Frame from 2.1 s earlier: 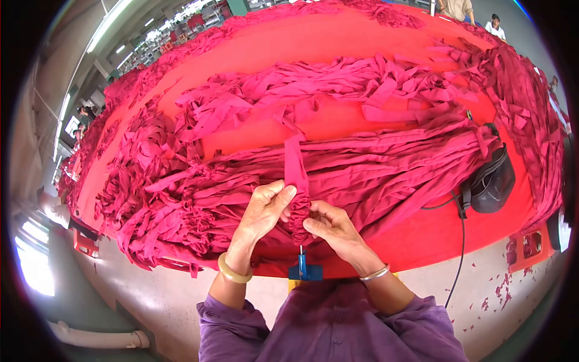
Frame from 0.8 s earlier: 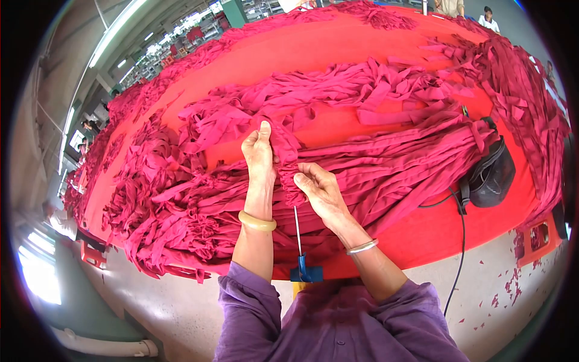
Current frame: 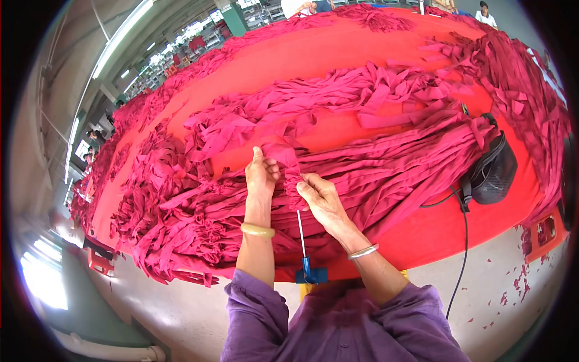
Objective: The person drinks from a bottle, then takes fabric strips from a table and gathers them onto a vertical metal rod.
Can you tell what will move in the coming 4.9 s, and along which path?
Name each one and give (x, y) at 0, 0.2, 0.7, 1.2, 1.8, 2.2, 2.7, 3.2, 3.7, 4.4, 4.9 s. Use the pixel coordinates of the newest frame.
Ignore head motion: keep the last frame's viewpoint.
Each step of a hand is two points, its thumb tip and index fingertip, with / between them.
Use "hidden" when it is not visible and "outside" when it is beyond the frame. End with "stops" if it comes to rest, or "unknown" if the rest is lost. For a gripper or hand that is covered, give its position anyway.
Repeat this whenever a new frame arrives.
magenta fabric strip: (289, 167) (292, 172) (293, 193) (294, 201) (293, 178) (286, 160) (292, 179) (295, 191) (294, 198) (294, 188) (294, 196)
left hand: (255, 146)/(267, 158) (277, 149)/(295, 155) (294, 199)/(296, 209) (294, 212)/(300, 217) (285, 149)/(283, 168) (264, 114)/(269, 119) (271, 146)/(293, 154) (296, 191)/(299, 177) (302, 219)/(304, 213) (296, 217)/(299, 217) (293, 221)/(287, 232)
right hand: (299, 182)/(295, 182) (298, 183)/(294, 184) (306, 225)/(305, 226) (322, 219)/(315, 219) (295, 226)/(300, 217) (297, 230)/(301, 223) (306, 227)/(301, 225) (310, 225)/(300, 225) (328, 214)/(320, 216) (293, 171)/(300, 183) (310, 195)/(319, 208)

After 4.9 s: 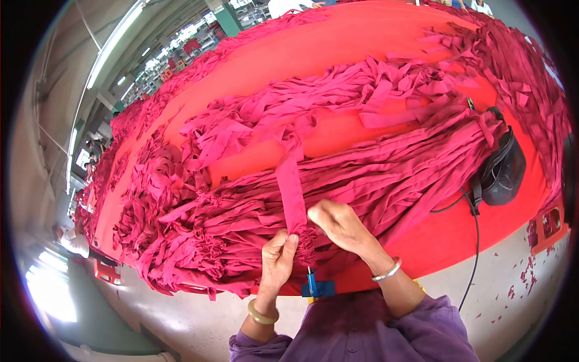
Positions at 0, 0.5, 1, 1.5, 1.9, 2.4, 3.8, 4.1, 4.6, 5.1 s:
magenta fabric strip: (295, 210) (296, 204) (294, 199) (291, 196) (289, 172) (292, 191) (295, 201) (291, 202) (295, 194) (293, 202)
left hand: (296, 237)/(290, 248) (291, 213)/(286, 228) (288, 189)/(281, 208) (269, 150)/(281, 141) (282, 82)/(276, 80) (276, 154)/(289, 175) (286, 179)/(279, 195) (290, 204)/(291, 212) (291, 194)/(298, 185) (282, 178)/(278, 196)
right hand: (312, 210)/(323, 222) (307, 210)/(321, 220) (300, 203)/(311, 213) (293, 209)/(300, 210) (294, 207)/(298, 203) (290, 192)/(294, 197) (300, 208)/(308, 220) (298, 191)/(300, 199) (299, 196)/(295, 196) (296, 203)/(297, 206)

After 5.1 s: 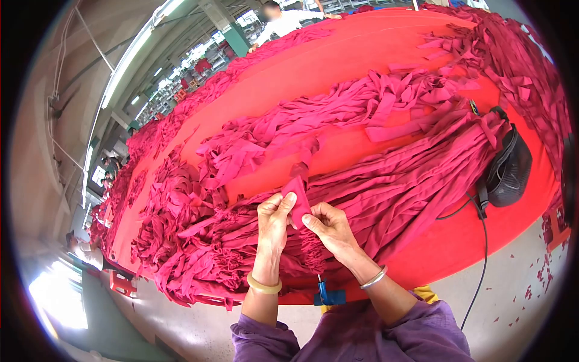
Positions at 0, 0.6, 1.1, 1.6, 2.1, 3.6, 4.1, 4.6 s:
magenta fabric strip: (302, 215) (302, 216) (303, 216) (305, 225) (309, 233) (308, 224) (305, 223) (306, 217)
left hand: (292, 194)/(289, 210) (288, 204)/(303, 205) (293, 186)/(297, 186) (298, 219)/(303, 222) (300, 234)/(299, 242) (300, 194)/(306, 192) (299, 198)/(299, 207) (297, 180)/(298, 191)
right hand: (305, 217)/(306, 220) (304, 212)/(303, 213) (307, 217)/(313, 223) (307, 209)/(310, 217) (314, 218)/(321, 224) (308, 202)/(305, 211) (301, 185)/(301, 191) (306, 177)/(302, 179)

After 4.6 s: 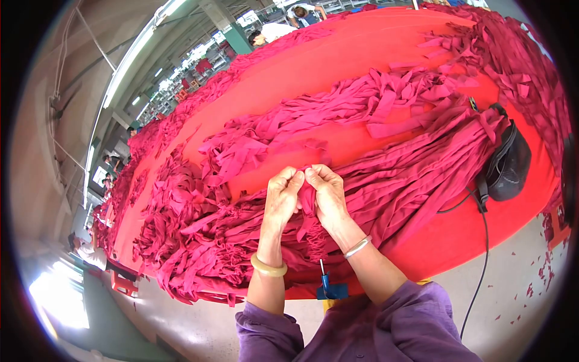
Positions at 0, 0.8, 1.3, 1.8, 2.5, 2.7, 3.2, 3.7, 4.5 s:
magenta fabric strip: (309, 210) (313, 225) stops
left hand: (300, 173)/(302, 184) (301, 195)/(307, 199) (302, 188)/(304, 198) (305, 190)/(306, 195) (301, 186)/(304, 195) (297, 172)/(301, 177) (295, 175)/(300, 178) (302, 201)/(305, 197) (302, 195)/(303, 207)
right hand: (309, 170)/(306, 172) (306, 185)/(301, 181) (310, 185)/(305, 169) (311, 186)/(303, 180) (310, 186)/(302, 170) (310, 186)/(303, 174) (311, 188)/(305, 172) (314, 188)/(306, 183) (305, 184)/(302, 189)

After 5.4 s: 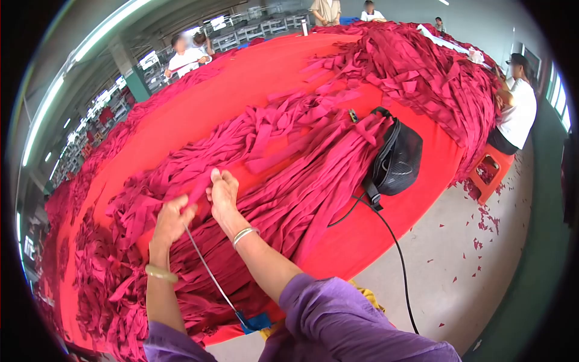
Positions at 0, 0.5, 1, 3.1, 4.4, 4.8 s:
magenta fabric strip: (198, 191) (250, 189) (265, 222) hidden hidden hidden
magenta fabric strip: hidden hidden hidden (119, 245) (186, 220) (183, 217)
left hand: (193, 207)/(188, 204) (180, 253)/(173, 252) (178, 289)/(173, 284) (113, 219)/(116, 217) (178, 226)/(183, 222) (168, 224)/(166, 216)
right hand: (214, 166)/(215, 178) (328, 125)/(327, 132) (370, 112)/(377, 119) (271, 203)/(274, 201) (199, 222)/(200, 218) (196, 213)/(196, 211)

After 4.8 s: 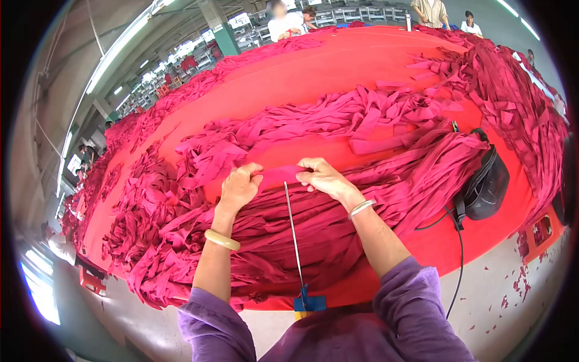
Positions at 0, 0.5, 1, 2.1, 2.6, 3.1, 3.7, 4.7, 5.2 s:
magenta fabric strip: (279, 176) (290, 188) (286, 187) (282, 188) (287, 187) (278, 191) (283, 197) (290, 208) (293, 209)
left hand: (259, 178)/(259, 170) (286, 187)/(286, 185) (286, 191)/(290, 192) (276, 189)/(280, 187) (282, 185)/(286, 197) (287, 196)/(292, 207) (291, 223)/(291, 234) (296, 259)/(296, 265) (297, 264)/(294, 270)
right hand: (295, 176)/(295, 174) (297, 190)/(291, 185) (301, 182)/(296, 185) (292, 184)/(294, 182) (300, 172)/(295, 194) (292, 189)/(296, 202) (305, 200)/(299, 215) (303, 252)/(303, 259) (303, 259)/(306, 258)

